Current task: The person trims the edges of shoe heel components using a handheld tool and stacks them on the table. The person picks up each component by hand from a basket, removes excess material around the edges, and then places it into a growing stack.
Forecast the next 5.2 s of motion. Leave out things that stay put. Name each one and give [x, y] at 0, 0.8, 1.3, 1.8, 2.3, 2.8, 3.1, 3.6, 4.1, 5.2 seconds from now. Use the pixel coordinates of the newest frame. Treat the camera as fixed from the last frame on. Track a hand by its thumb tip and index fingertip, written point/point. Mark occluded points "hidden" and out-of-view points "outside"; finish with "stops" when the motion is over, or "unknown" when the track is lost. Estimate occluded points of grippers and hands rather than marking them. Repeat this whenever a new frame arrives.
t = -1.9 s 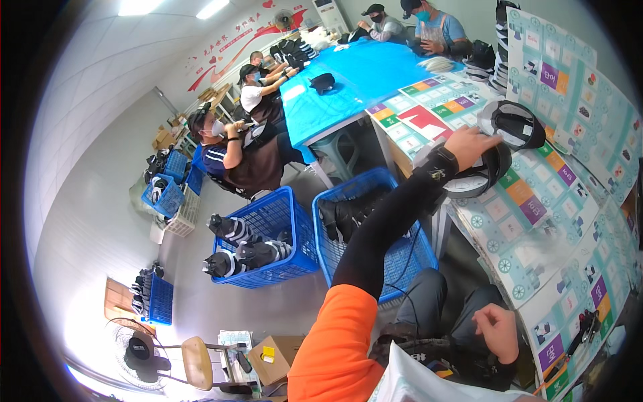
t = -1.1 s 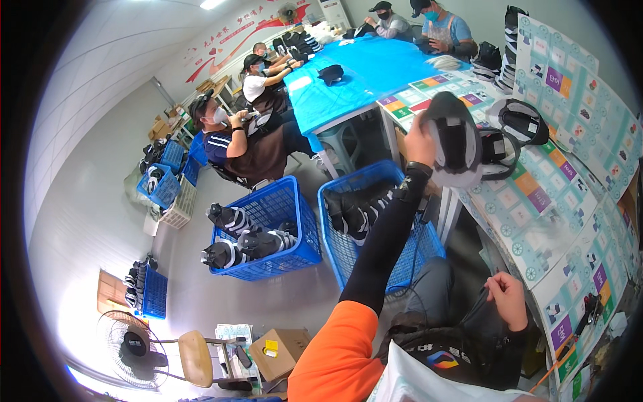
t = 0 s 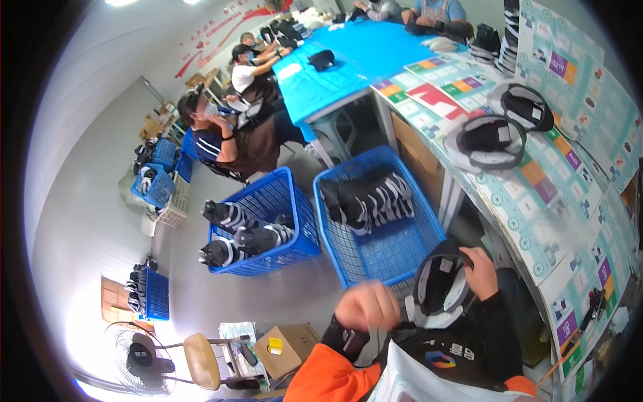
black and grey shoe upper: [442, 284] [448, 288] [441, 289] [431, 293] [439, 299] [508, 240] [562, 204] [589, 184] [587, 198] [626, 235]
spray gun with red knob: [595, 305] [595, 305] [595, 305] [595, 305] [595, 305] [595, 305] [595, 305] [591, 300] [601, 302] [575, 250]
left hand: [365, 330]/[364, 320] [421, 262]/[422, 244] [421, 257]/[420, 252] [420, 249]/[420, 252] [430, 258]/[436, 252] [458, 242]/[459, 204] [517, 187]/[527, 160] [573, 189]/[578, 172] [579, 216]/[573, 194] [585, 210]/[571, 198]
right hand: [469, 265]/[463, 250] [452, 263]/[452, 252] [463, 262]/[463, 259] [458, 255]/[456, 261] [464, 261]/[455, 247] [553, 240]/[560, 230] [585, 271]/[595, 257] [584, 315]/[599, 308] [594, 307]/[598, 305] [555, 261]/[557, 254]

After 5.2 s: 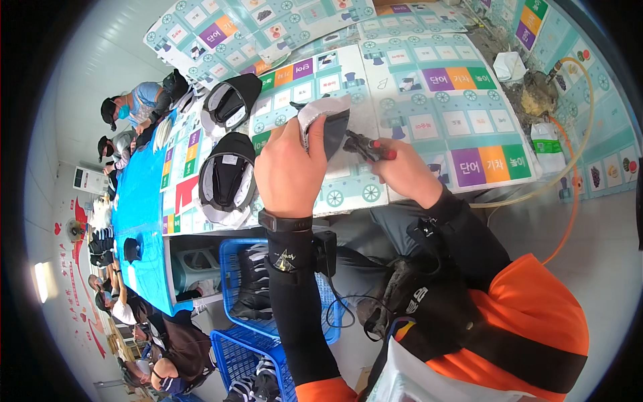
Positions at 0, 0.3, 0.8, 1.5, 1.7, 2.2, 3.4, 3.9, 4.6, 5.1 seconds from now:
black and grey shoe upper: [325, 126] [323, 126] [318, 133] [319, 131] [321, 129] [320, 131] [103, 228] [126, 220] stops
black and grey shoe upper: [228, 179] [228, 179] [228, 179] [228, 179] [228, 179] [228, 179] [228, 179] [229, 177] [349, 284] [352, 277]
spray gun with red knob: [368, 149] [366, 150] [356, 149] [350, 169] [366, 145] [372, 141] [471, 115] stops
left hand: [321, 121]/[300, 136] [319, 120]/[296, 137] [306, 126]/[287, 143] [304, 124]/[286, 140] [309, 123]/[290, 138] [310, 126]/[289, 145] [181, 229]/[166, 218] [207, 197]/[197, 188] [317, 292]/[307, 285] [309, 277]/[309, 275]
right hand: [376, 166]/[372, 157] [373, 164]/[376, 159] [362, 162]/[366, 160] [362, 178]/[359, 173] [376, 157]/[373, 151] [384, 156]/[383, 150] [418, 231]/[368, 248] [350, 229]/[334, 219] [331, 258]/[325, 252] [326, 248]/[329, 244]

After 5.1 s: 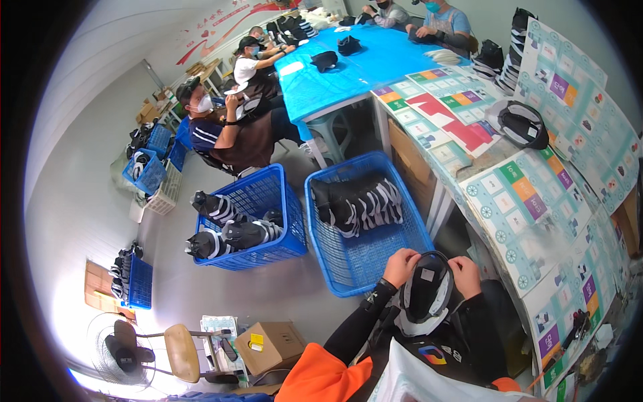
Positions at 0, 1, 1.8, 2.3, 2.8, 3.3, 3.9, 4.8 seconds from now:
black and grey shoe upper: [425, 293] [426, 293] [471, 249] [482, 212] [551, 221] [550, 226] [550, 227] [543, 224]
spray gun with red knob: [580, 325] [580, 325] [580, 325] [580, 325] [581, 321] [566, 283] [552, 270] [544, 266]
left hand: [417, 255]/[416, 254] [419, 256]/[424, 262] [434, 250]/[425, 206] [485, 206]/[483, 171] [568, 203]/[563, 193] [575, 232]/[564, 213] [571, 231]/[556, 215] [560, 224]/[552, 210]
right hand: [451, 262]/[453, 263] [449, 268]/[452, 257] [520, 261]/[527, 235] [530, 241]/[537, 233] [567, 327]/[578, 327] [550, 292]/[551, 284] [536, 280]/[538, 276] [530, 278]/[532, 272]

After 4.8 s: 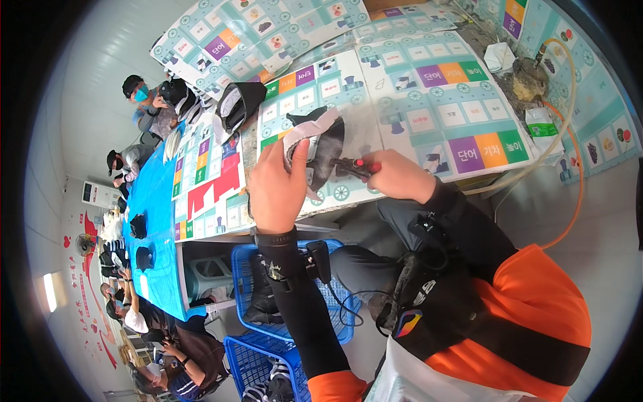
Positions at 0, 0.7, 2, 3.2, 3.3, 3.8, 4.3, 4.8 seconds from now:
black and grey shoe upper: [316, 147] [319, 143] [242, 214] [133, 209] stops
black and grey shoe upper: [239, 107] [239, 107] [239, 107] [180, 203] [221, 250] [351, 283] [380, 282] [375, 273]
spray gun with red knob: [357, 168] [366, 144] [456, 94] stops
left hand: [304, 145]/[292, 147] [308, 138]/[294, 143] [215, 260]/[221, 253] [201, 190]/[192, 198] [239, 241]/[228, 244] [343, 271]/[337, 266] [354, 263]/[344, 252] [342, 268]/[335, 259]
right hand: [370, 181]/[367, 173] [379, 158]/[377, 154] [463, 106]/[463, 78] [430, 156]/[425, 153] [393, 199]/[383, 194] [358, 256]/[338, 244] [292, 340]/[263, 326] [312, 330]/[239, 318]

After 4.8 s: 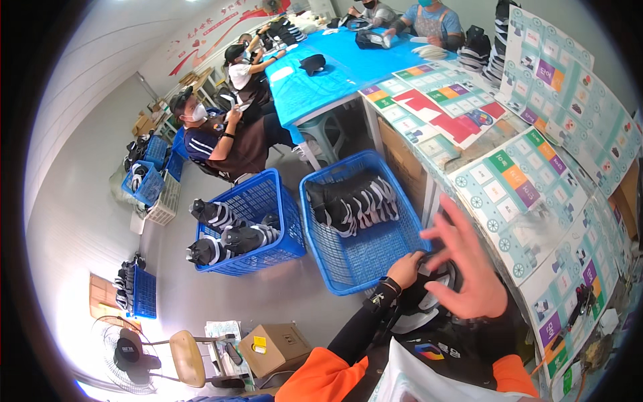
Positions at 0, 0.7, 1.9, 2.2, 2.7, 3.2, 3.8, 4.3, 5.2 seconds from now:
black and grey shoe upper: [422, 296] [422, 293] [418, 302] [414, 296] [446, 227] [522, 167] [571, 209] [557, 216] [555, 213]
spray gun with red knob: [584, 299] [584, 299] [584, 299] [584, 299] [584, 299] [582, 297] [576, 279] [554, 248] [550, 243]
left hand: [417, 265]/[422, 255] [424, 261]/[427, 251] [420, 248]/[423, 258] [414, 267]/[420, 255] [400, 237]/[403, 215] [500, 149]/[505, 127] [573, 223]/[571, 206] [569, 219]/[567, 200] [565, 216]/[564, 200]
right hand: [436, 282]/[438, 211] [434, 258]/[439, 253] [455, 265]/[449, 266] [439, 276]/[430, 257] [496, 232]/[505, 214] [574, 306]/[583, 308] [563, 293]/[566, 282] [547, 260]/[543, 259] [542, 256]/[541, 253]

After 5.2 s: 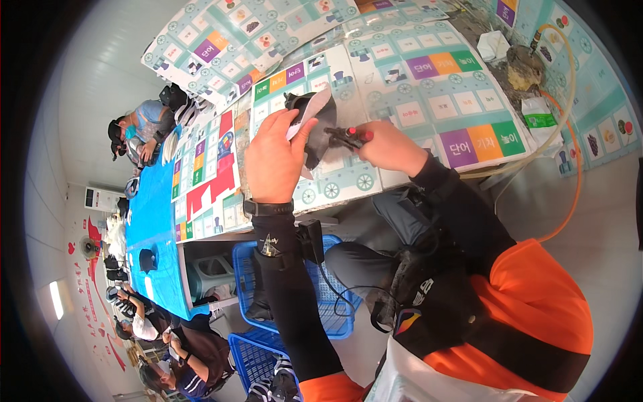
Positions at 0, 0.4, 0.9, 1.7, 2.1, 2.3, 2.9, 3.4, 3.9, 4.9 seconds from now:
black and grey shoe upper: [311, 126] [312, 127] [314, 126] [278, 140] [256, 242] [137, 252] hidden hidden hidden hidden
spray gun with red knob: [348, 138] [346, 149] [356, 130] [401, 107] [457, 85] [457, 85] [457, 85] [457, 85] [457, 85] hidden
blue plastic basket: [291, 289] [291, 289] [291, 289] [291, 289] [291, 289] [291, 289] [296, 282] [299, 279] [301, 290] [354, 316]
nested stack of black shoe uppers: [268, 293] [268, 293] [268, 293] [268, 293] [268, 293] [268, 293] [273, 286] [276, 284] [278, 289] [309, 294]
left hand: [311, 122]/[295, 115] [311, 121]/[295, 114] [317, 118]/[297, 111] [253, 148]/[248, 143] [239, 290]/[238, 277] [160, 296]/[157, 287] [343, 291]/[336, 297] [352, 272]/[367, 268] [357, 290]/[362, 287] [361, 339]/[355, 349]
right hand: [362, 149]/[361, 146] [363, 163]/[362, 162] [366, 143]/[368, 139] [401, 121]/[398, 107] [441, 96]/[436, 76] [346, 188]/[327, 175] [355, 386]/[364, 398] [276, 309]/[286, 333] [322, 345]/[355, 364] [323, 280]/[329, 279]

